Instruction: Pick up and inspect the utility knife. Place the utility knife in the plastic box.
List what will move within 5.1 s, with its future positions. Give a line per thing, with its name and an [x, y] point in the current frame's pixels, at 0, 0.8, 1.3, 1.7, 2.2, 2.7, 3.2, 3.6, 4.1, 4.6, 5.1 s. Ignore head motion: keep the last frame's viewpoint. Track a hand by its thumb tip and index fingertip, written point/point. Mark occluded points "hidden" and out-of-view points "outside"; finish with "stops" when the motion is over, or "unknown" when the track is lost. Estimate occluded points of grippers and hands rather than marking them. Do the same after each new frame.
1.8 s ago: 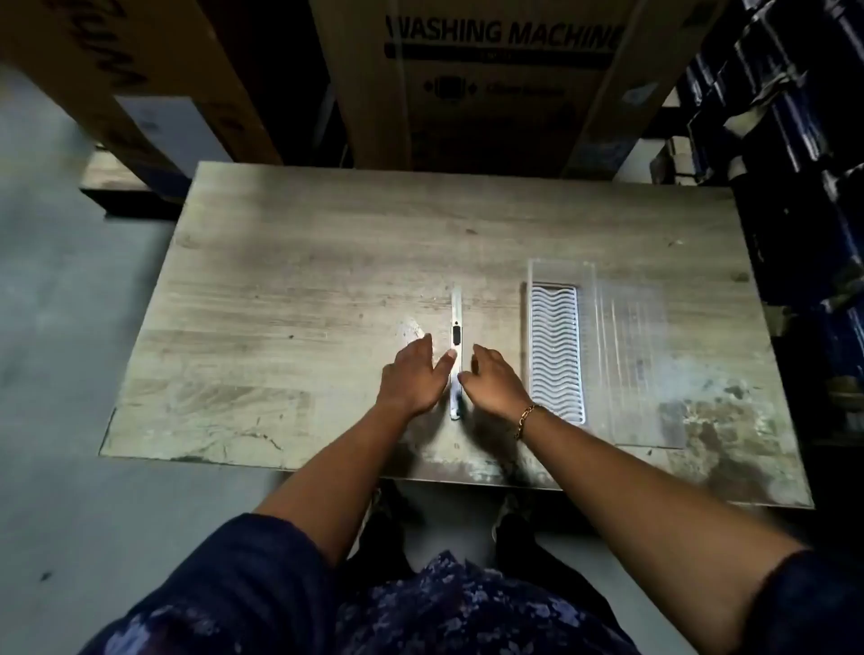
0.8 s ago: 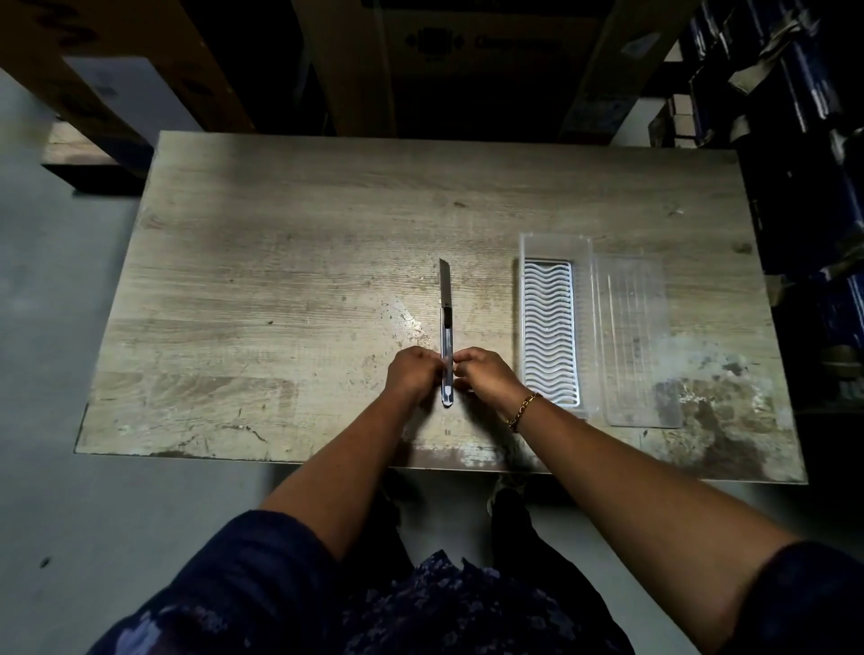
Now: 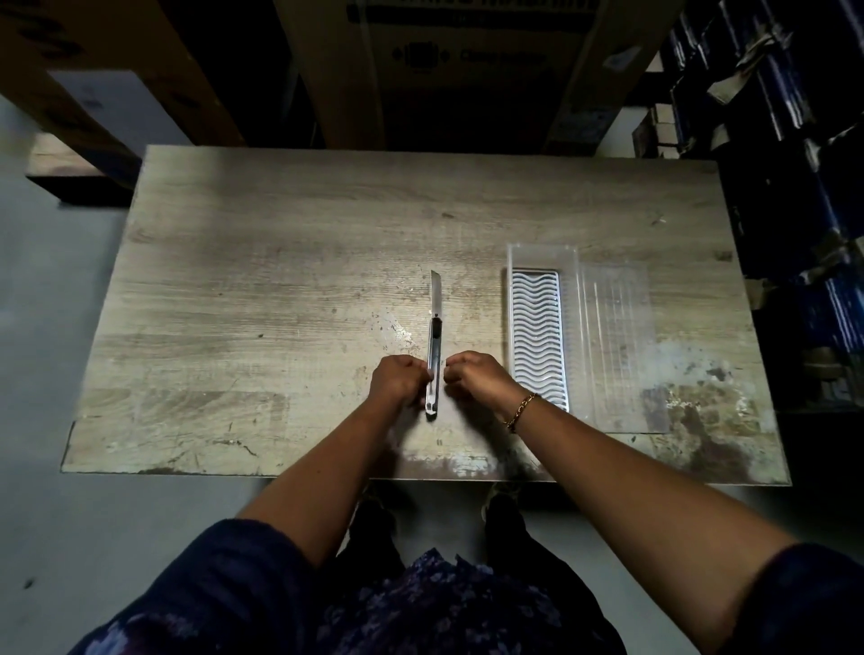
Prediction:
silver utility knife: [433, 361] [455, 353] [457, 336] [456, 328] [452, 319] [444, 313] [445, 317] [447, 315] [449, 319] [450, 321] [465, 331]
left hand: [432, 380]/[431, 378] [452, 370]/[452, 363] [454, 353]/[453, 344] [452, 344]/[455, 335] [448, 337]/[453, 326] [442, 330]/[447, 320] [440, 327]/[444, 320] [439, 327]/[446, 318] [446, 339]/[452, 324] [447, 342]/[453, 325] [460, 352]/[464, 339]
right hand: [447, 373]/[443, 369] [457, 311]/[449, 318] [453, 290]/[450, 293] [449, 304]/[446, 301] [448, 322]/[445, 310] [446, 332]/[441, 315] [449, 336]/[444, 319] [449, 342]/[444, 316] [452, 346]/[446, 319] [452, 343]/[447, 322] [467, 314]/[463, 306]

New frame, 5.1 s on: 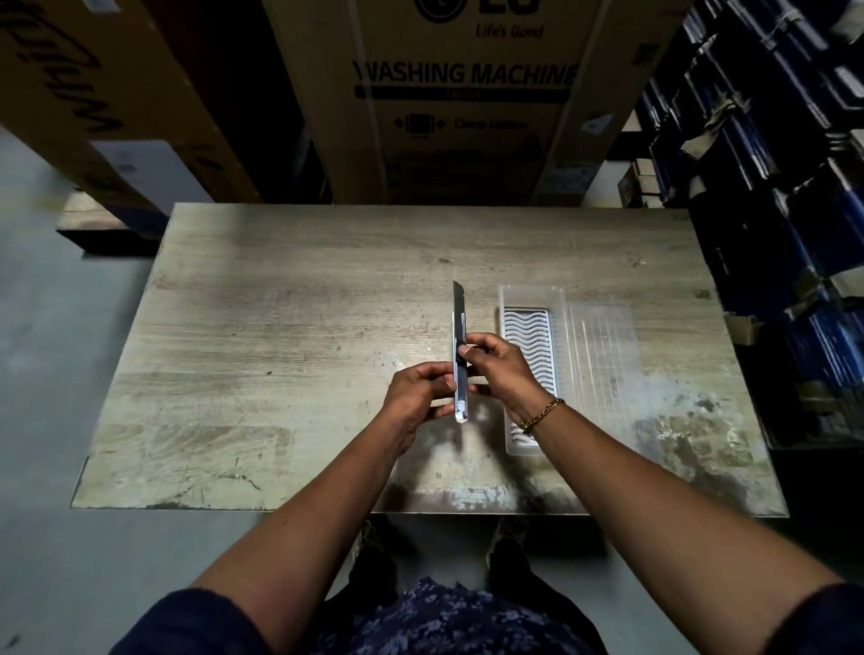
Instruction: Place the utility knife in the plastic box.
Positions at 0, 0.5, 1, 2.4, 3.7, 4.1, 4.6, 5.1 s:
left hand: [456, 384]/[460, 373] [457, 386]/[462, 374] [458, 388]/[464, 374] [454, 391]/[463, 375] [454, 376]/[458, 363] [449, 377]/[455, 362] [445, 375]/[451, 356] [444, 375]/[450, 356]
right hand: [461, 349]/[458, 342] [464, 326]/[463, 329] [466, 319]/[465, 328] [469, 325]/[472, 310] [460, 348]/[458, 324] [457, 359]/[453, 328] [450, 374]/[447, 334] [453, 379]/[447, 334]

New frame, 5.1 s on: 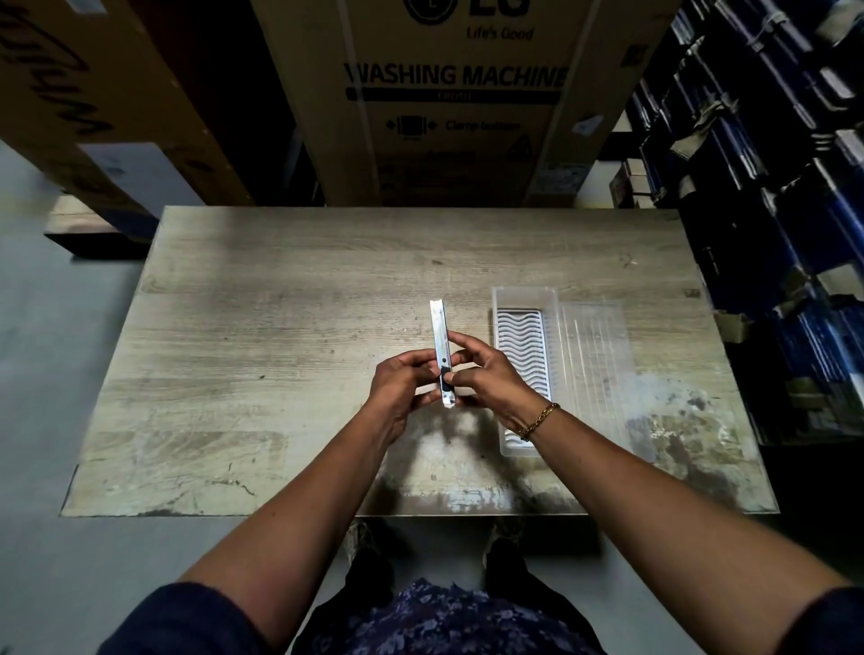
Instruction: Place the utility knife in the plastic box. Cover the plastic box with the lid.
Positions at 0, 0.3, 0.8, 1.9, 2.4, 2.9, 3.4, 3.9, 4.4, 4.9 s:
silver utility knife: [443, 354] [442, 354] [459, 357] [533, 375] stops
clear plastic lid: [602, 381] [602, 381] [602, 381] [602, 381] [602, 381] [602, 381] [602, 381] [602, 381] [617, 375] [604, 320]
left hand: [438, 377]/[443, 358] [440, 374]/[444, 359] [459, 376]/[461, 365] [552, 360]/[563, 384] [542, 363]/[566, 387] [536, 361]/[560, 386] [615, 398]/[611, 411] [599, 425]/[578, 443] [650, 428]/[610, 424] [584, 397]/[578, 373]
right hand: [446, 382]/[440, 336] [447, 382]/[440, 336] [456, 383]/[458, 339] [538, 395]/[527, 390] [532, 390]/[528, 388] [530, 393]/[528, 398] [643, 401]/[640, 390] [660, 454]/[654, 447] [668, 452]/[657, 438] [647, 411]/[649, 390]

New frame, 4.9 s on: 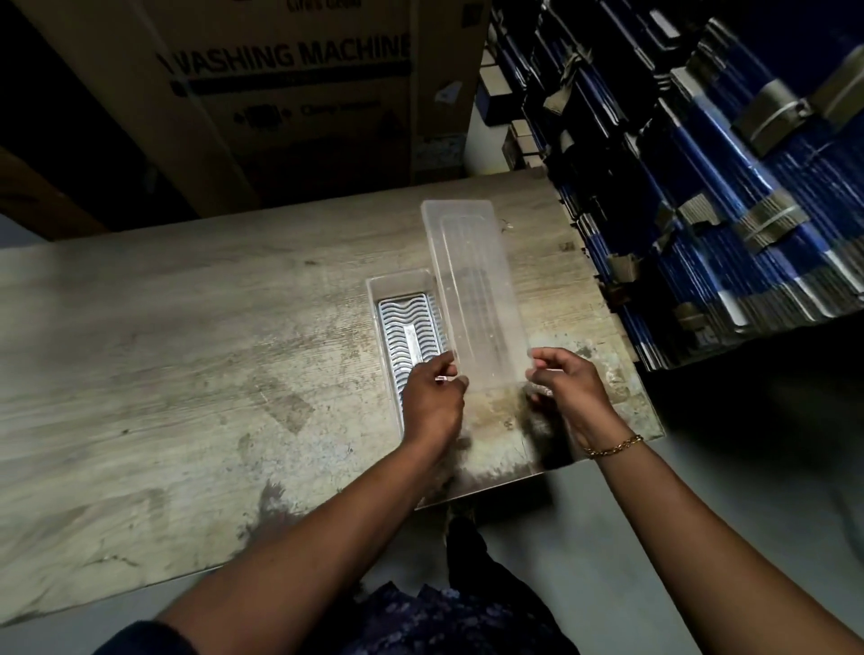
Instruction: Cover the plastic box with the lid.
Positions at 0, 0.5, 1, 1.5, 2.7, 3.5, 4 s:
clear plastic lid: [475, 293] [415, 310] [418, 343] [416, 355] stops
left hand: [462, 376]/[456, 352] [398, 402]/[392, 378] [395, 431]/[394, 406] [396, 440]/[391, 416] [406, 429]/[382, 353] [389, 378]/[374, 291] [387, 377]/[375, 290]
right hand: [528, 375]/[527, 354] [475, 387]/[473, 366] [468, 423]/[470, 405] [465, 432]/[468, 414] [465, 414]/[442, 346] [446, 359]/[424, 279] [446, 360]/[425, 279]

